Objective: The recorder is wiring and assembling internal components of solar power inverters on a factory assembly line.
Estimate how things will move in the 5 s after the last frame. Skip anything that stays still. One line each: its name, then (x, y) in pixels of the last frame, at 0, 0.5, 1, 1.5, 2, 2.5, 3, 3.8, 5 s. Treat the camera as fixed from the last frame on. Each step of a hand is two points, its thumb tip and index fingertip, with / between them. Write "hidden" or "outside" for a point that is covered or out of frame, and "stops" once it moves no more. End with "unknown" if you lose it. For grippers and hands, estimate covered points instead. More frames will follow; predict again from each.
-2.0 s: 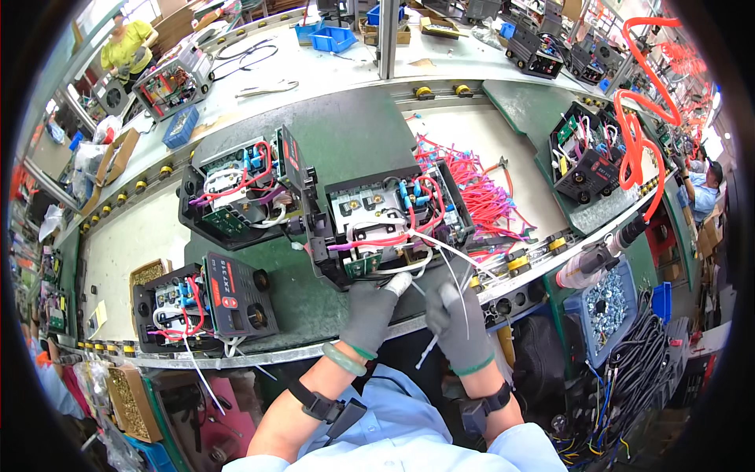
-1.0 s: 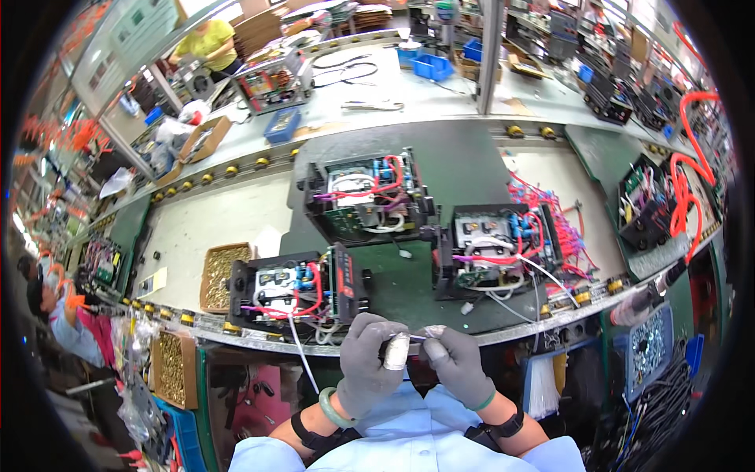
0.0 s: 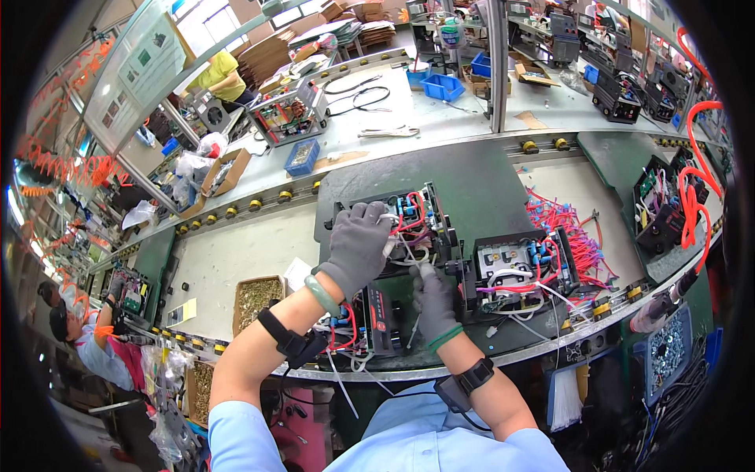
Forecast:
white zip tie: (408, 250) (405, 237) (410, 231) (410, 234) (410, 238) (410, 242) (406, 236) (410, 255) (411, 257)
white zip tie: (414, 328) hidden hidden hidden hidden (404, 304) (404, 303) (420, 344) (527, 231)
left hand: (390, 239)/(389, 224) (397, 238)/(388, 232) (399, 225)/(398, 221) (414, 220)/(408, 213) (396, 250)/(391, 223) (397, 238)/(397, 231) (395, 238)/(398, 231) (394, 249)/(399, 232) (450, 281)/(459, 265)
right hand: (420, 266)/(412, 269) (408, 242)/(402, 248) (408, 241)/(401, 234) (428, 248)/(422, 235) (395, 269)/(390, 247) (407, 246)/(400, 248) (403, 233)/(399, 241) (440, 277)/(428, 274) (516, 264)/(503, 259)

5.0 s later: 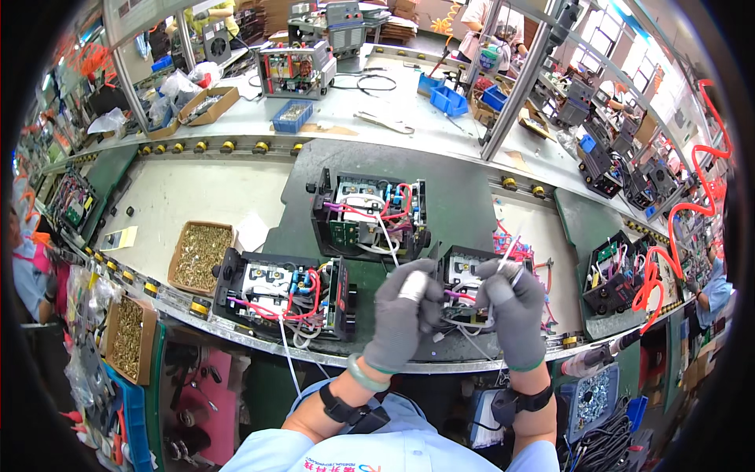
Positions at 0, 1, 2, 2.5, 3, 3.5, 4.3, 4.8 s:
white zip tie: (508, 251) (436, 230) (419, 215) (416, 223) (409, 233) (416, 230) (418, 221) (414, 221)
left hand: (420, 278)/(431, 265) (402, 234)/(408, 226) (396, 232)/(406, 229) (402, 231)/(410, 230) (405, 235)/(395, 229) (404, 237)/(400, 227) (397, 231)/(402, 230) (414, 257)/(411, 252)
right hand: (491, 278)/(479, 270) (466, 237)/(455, 227) (431, 209)/(431, 209) (425, 226)/(427, 225) (416, 233)/(420, 231) (424, 230)/(428, 228) (429, 227)/(433, 222) (425, 219)/(422, 218)

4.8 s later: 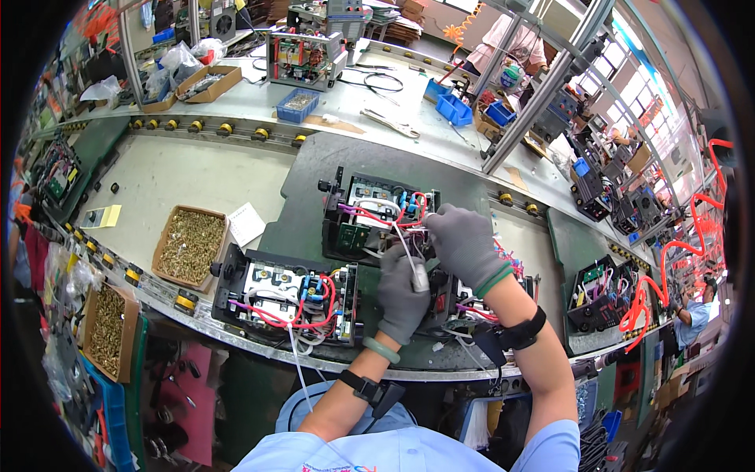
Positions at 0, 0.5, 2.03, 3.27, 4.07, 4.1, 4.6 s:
white zip tie: (418, 229) (437, 225) (431, 264) (427, 239) stops
white zip tie: hidden hidden hidden (390, 279) (372, 244) (371, 246) (362, 237)
left hand: (420, 266)/(418, 261) (429, 257)/(429, 251) (421, 247)/(413, 234) (331, 425)/(349, 404) (341, 188)/(325, 185) (341, 187)/(323, 185) (329, 242)/(332, 230)
right hand: (437, 230)/(433, 228) (436, 234)/(428, 223) (426, 265)/(427, 263) (392, 295)/(387, 287) (383, 246)/(380, 248) (382, 245)/(379, 246) (369, 256)/(361, 257)

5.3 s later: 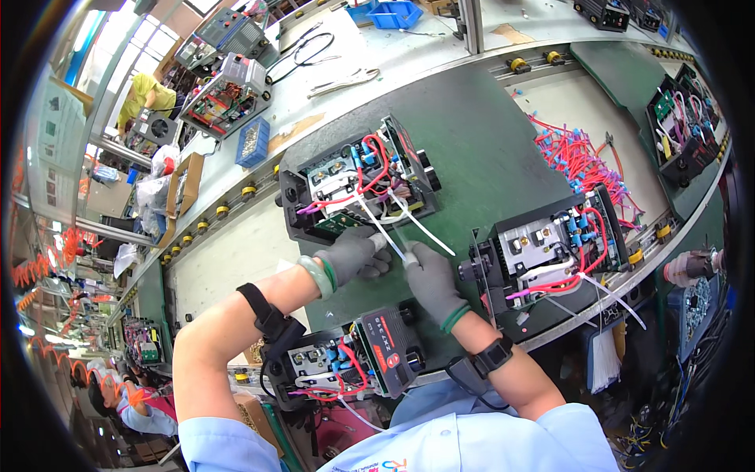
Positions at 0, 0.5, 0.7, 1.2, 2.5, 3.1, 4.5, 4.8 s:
white zip tie: (390, 243) (383, 245) (378, 244) (379, 246) (376, 238) (383, 237) (388, 256) (383, 240)
left hand: (389, 234)/(387, 244) (376, 240)/(380, 247) (372, 241)/(378, 244) (371, 244)/(372, 234) (377, 237)/(377, 245) (375, 241)/(378, 234) stops
right hand: (401, 256)/(393, 258) (388, 247)/(389, 243) (388, 247)/(383, 238) (382, 253)/(380, 246) (384, 242)/(383, 239) (385, 229)/(383, 235) (397, 274)/(401, 270) (383, 241)/(385, 248)

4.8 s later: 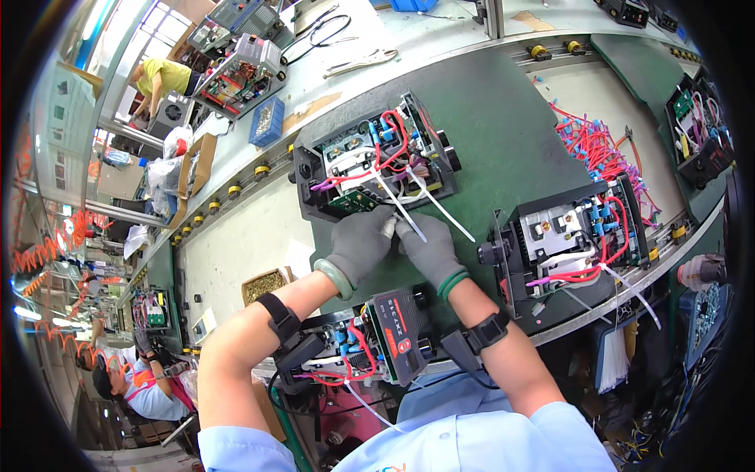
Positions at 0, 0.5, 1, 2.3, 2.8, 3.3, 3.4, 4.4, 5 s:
white zip tie: (398, 221) (399, 207) (462, 224) stops
black power cord: hidden hidden hidden hidden hidden hidden hidden (557, 422) (269, 406)
left hand: (392, 222)/(391, 213) (388, 232)/(402, 208) (382, 259)/(383, 218) (524, 236)/(534, 218) (521, 250)/(531, 228) (496, 237)/(505, 208) (490, 241)/(499, 211) outside/(549, 305) (571, 186)/(560, 127)
right hand: (398, 222)/(399, 230) (408, 216)/(404, 216) (423, 276)/(425, 254) (542, 416)/(536, 386) unknown

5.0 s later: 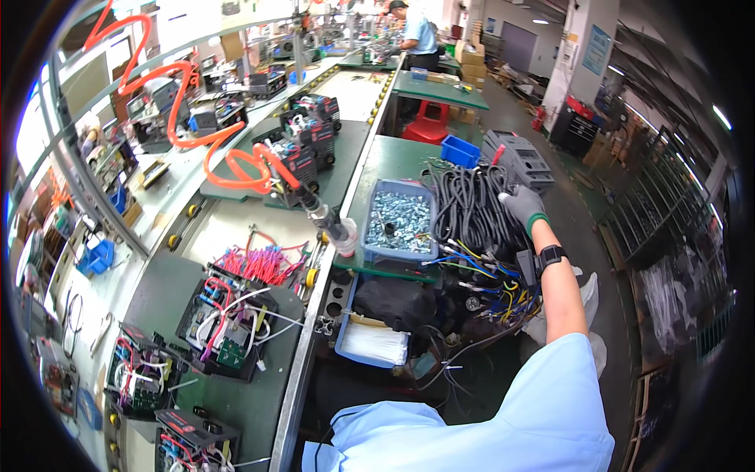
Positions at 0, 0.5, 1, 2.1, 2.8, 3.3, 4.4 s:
black power cord: (510, 212) hidden hidden hidden hidden (225, 437) (225, 437)

